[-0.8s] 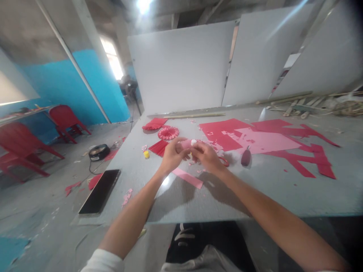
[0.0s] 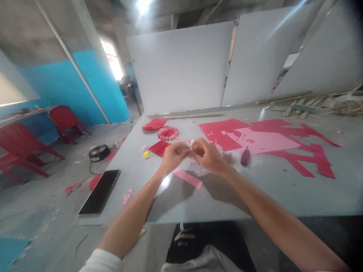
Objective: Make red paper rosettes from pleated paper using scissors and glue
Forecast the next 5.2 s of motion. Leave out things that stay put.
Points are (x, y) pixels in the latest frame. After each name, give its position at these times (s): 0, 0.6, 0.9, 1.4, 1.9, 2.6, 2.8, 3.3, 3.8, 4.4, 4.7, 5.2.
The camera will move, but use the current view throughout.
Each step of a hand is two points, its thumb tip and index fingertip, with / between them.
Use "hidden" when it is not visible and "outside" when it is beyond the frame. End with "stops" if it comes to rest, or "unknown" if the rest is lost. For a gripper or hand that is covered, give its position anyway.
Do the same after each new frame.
small pink paper strip: (189, 148) (189, 149) (189, 150) (190, 153) (192, 153) (192, 155) (196, 151) (192, 154) (189, 151) (192, 163) (192, 164) (192, 160)
left hand: (192, 151)/(189, 150) (190, 150)/(188, 151) (190, 151)/(189, 154) (189, 149)/(187, 153) (188, 151)/(189, 152) (185, 153)/(186, 155) (178, 151)/(180, 152) (193, 155)/(196, 145) (191, 149)/(189, 147) (191, 159)/(189, 164) (190, 160)/(189, 163) (188, 158)/(189, 161)
right hand: (190, 153)/(192, 145) (193, 151)/(192, 153) (193, 152)/(192, 155) (196, 150)/(194, 154) (194, 151)/(193, 153) (194, 151)/(194, 154) (198, 148)/(197, 150) (196, 150)/(196, 151) (194, 149)/(193, 152) (195, 159)/(196, 164) (197, 159)/(197, 163) (193, 156)/(192, 158)

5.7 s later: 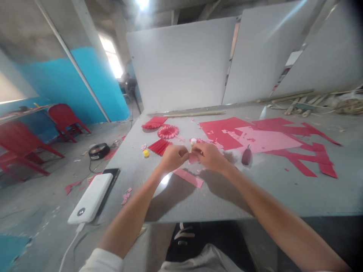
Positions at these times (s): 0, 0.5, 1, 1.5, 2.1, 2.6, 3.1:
small pink paper strip: (193, 157) (194, 151) stops
left hand: (186, 155)/(186, 158) (179, 151)/(183, 148) (192, 147)/(190, 150) (191, 151)/(190, 148) (190, 148)/(189, 152) (192, 149)/(188, 156) (193, 151)/(188, 157)
right hand: (196, 152)/(195, 156) (196, 145)/(197, 150) (192, 145)/(193, 153) (192, 144)/(193, 151) (192, 148)/(191, 143) (192, 150)/(190, 143) (192, 151)/(190, 144)

